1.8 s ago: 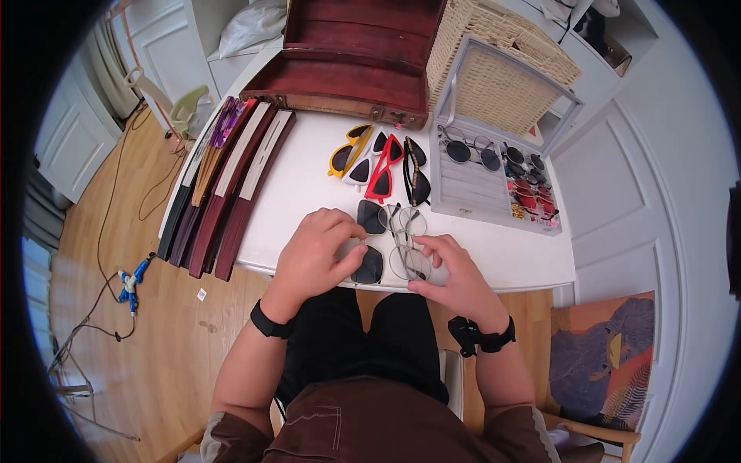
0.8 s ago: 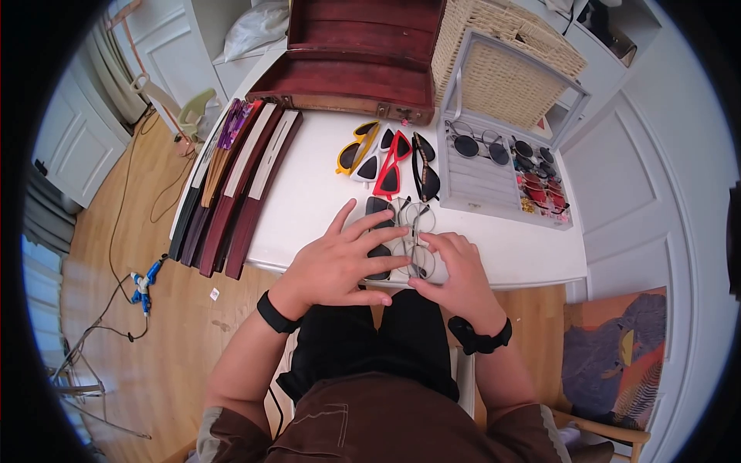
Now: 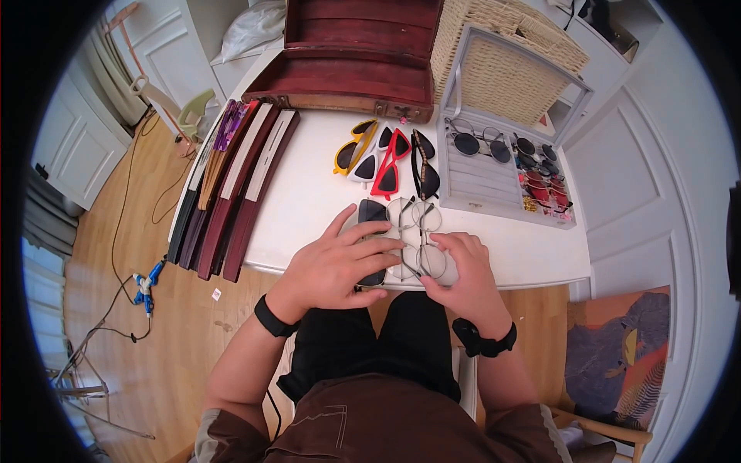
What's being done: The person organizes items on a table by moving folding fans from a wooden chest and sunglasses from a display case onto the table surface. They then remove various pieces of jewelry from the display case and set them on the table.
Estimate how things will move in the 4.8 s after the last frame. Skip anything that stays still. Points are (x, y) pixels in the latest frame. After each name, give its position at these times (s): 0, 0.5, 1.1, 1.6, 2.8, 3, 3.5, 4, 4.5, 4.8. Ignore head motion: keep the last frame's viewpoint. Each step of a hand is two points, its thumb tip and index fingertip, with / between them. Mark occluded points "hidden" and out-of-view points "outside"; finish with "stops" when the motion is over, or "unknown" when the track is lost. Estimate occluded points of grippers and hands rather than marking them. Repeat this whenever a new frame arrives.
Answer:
large round dark sunglasses: (483, 147) (483, 147) (483, 147) (480, 146) (482, 156) (487, 154) (356, 243) (320, 278) (319, 220) (333, 220)
left hand: (381, 292)/(395, 262) (382, 286)/(397, 260) (381, 289)/(395, 259) (378, 289)/(384, 251) (377, 282)/(374, 252) (375, 281)/(371, 253) (346, 252)/(352, 241) (307, 267)/(316, 257) (306, 211)/(308, 218) (324, 211)/(320, 210)
right hand: (425, 282)/(432, 240) (423, 280)/(430, 239) (459, 256)/(473, 222) (487, 159)/(485, 148) (486, 168)/(488, 166) (490, 164)/(492, 165) (367, 256)/(382, 252) (333, 300)/(338, 288) (491, 243)/(493, 244) (511, 233)/(514, 228)

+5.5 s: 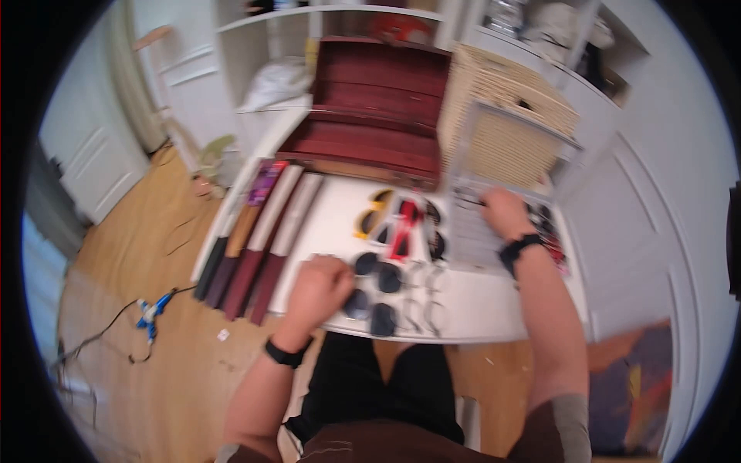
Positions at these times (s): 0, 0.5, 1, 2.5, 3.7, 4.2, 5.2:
clear eyeglasses with thin dark frame: (478, 200) (479, 196) (480, 191) (347, 245) (332, 264) (336, 268) (341, 265)
left hand: (349, 276)/(346, 277) (351, 278)/(346, 277) (351, 278)/(344, 280) (329, 266)/(324, 261) (323, 262)/(324, 253) (329, 262)/(328, 256) (329, 264)/(333, 260)
right hand: (488, 206)/(487, 205) (487, 204)/(489, 204) (492, 199)/(495, 196) (351, 258)/(371, 258) (332, 265)/(347, 265) (520, 289)/(518, 292) (521, 294)/(522, 292)

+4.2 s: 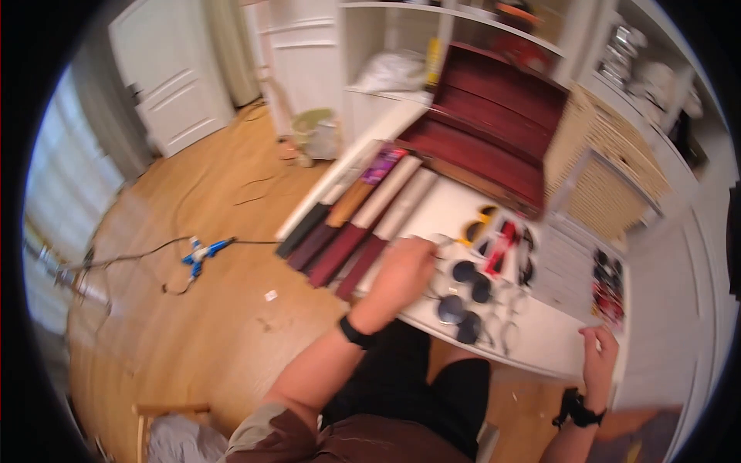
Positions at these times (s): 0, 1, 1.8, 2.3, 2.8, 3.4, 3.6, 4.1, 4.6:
right hand: (587, 331)/(584, 334) (582, 338)/(584, 336) (580, 338)/(579, 339) (586, 337)/(594, 327) (607, 321)/(610, 314) (607, 321)/(612, 315) (608, 318)/(610, 312) stops

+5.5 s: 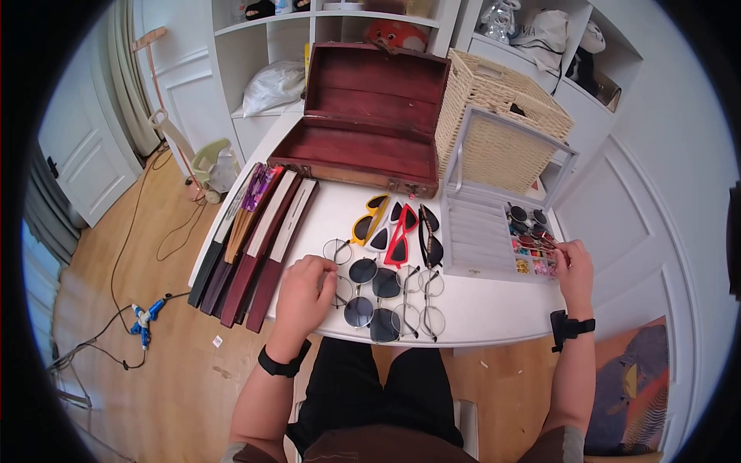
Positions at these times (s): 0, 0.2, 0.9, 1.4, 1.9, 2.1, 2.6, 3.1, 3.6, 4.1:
round red-lens sunglasses: (540, 242) (543, 241) (535, 236) (533, 239) (495, 247) (454, 236) (343, 186) (351, 196) (357, 203) (342, 212)
right hand: (556, 252)/(557, 250) (561, 249)/(562, 245) (551, 251)/(554, 245) (544, 254)/(547, 246) (511, 259)/(516, 256) (470, 254)/(476, 250) (357, 203)/(358, 202) (333, 208)/(335, 207) (320, 208)/(323, 210) (381, 256)/(395, 255)

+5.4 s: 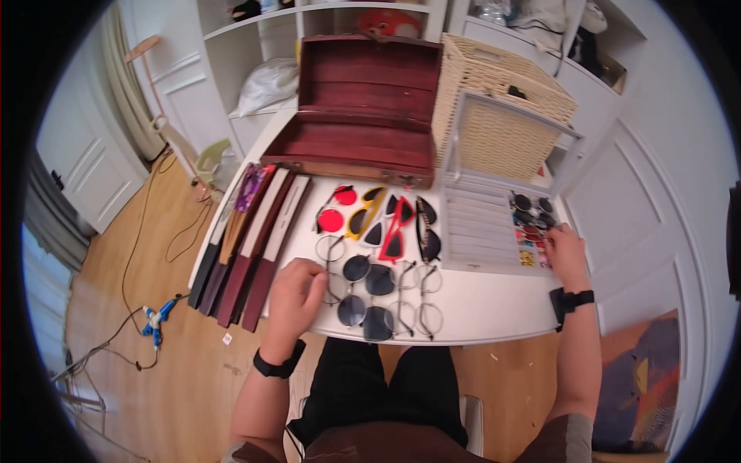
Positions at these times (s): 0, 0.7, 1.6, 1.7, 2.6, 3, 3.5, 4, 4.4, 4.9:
oval red-lens sunglasses: (536, 235) (547, 237) (437, 287) (436, 297) stops
oval reddish-brown sunglasses: (533, 227) (533, 227) (533, 227) (533, 227) (535, 227) (537, 232) (452, 233) (324, 246) (331, 279) (335, 277)
left hand: (323, 276)/(319, 275) (324, 276)/(322, 275) (324, 278)/(321, 276) (321, 278)/(320, 276) (320, 276)/(319, 276) (323, 277)/(321, 274) (310, 271)/(314, 266) (302, 272)/(308, 270) (308, 276)/(316, 275) (316, 279)/(321, 274)
right hand: (547, 243)/(547, 241) (556, 248)/(559, 246) (432, 288)/(449, 301) (428, 289)/(449, 301) (543, 236)/(543, 234) (547, 235)/(549, 235) (466, 253)/(474, 250) (333, 256)/(345, 257) (327, 259)/(341, 261) (518, 258)/(521, 263)

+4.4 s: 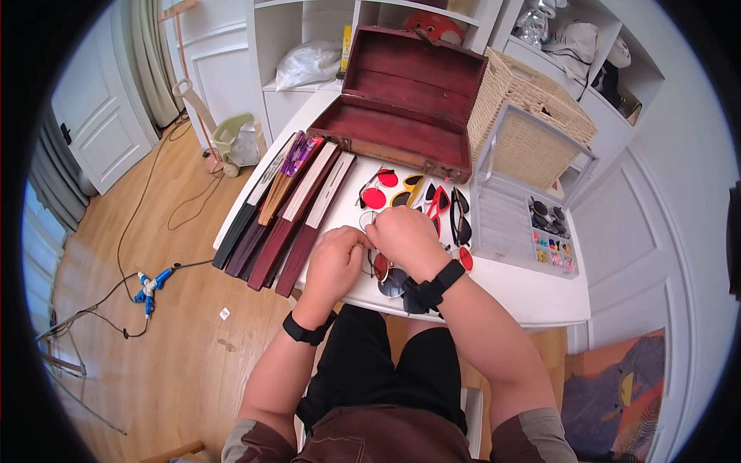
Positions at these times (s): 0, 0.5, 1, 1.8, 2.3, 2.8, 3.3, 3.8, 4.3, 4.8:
small round black sunglasses: (550, 223) (550, 223) (550, 223) (546, 224) (559, 222) (458, 272) (410, 272) (346, 226) (348, 234) (346, 235)
left hand: (356, 245)/(363, 245) (363, 248)/(367, 245) (363, 241)/(363, 246) (363, 241)/(362, 242) (366, 243)/(365, 242) (408, 306)/(417, 277) (403, 319)/(403, 270) (353, 253)/(344, 217) (361, 254)/(348, 224) (263, 217)/(244, 189)
right hand: (375, 231)/(386, 236) (542, 250)/(543, 255) (561, 245)/(560, 241) (554, 238)/(553, 234) (570, 236)/(570, 233) (484, 294)/(479, 287) (438, 306)/(426, 291) (527, 293)/(528, 286) stops

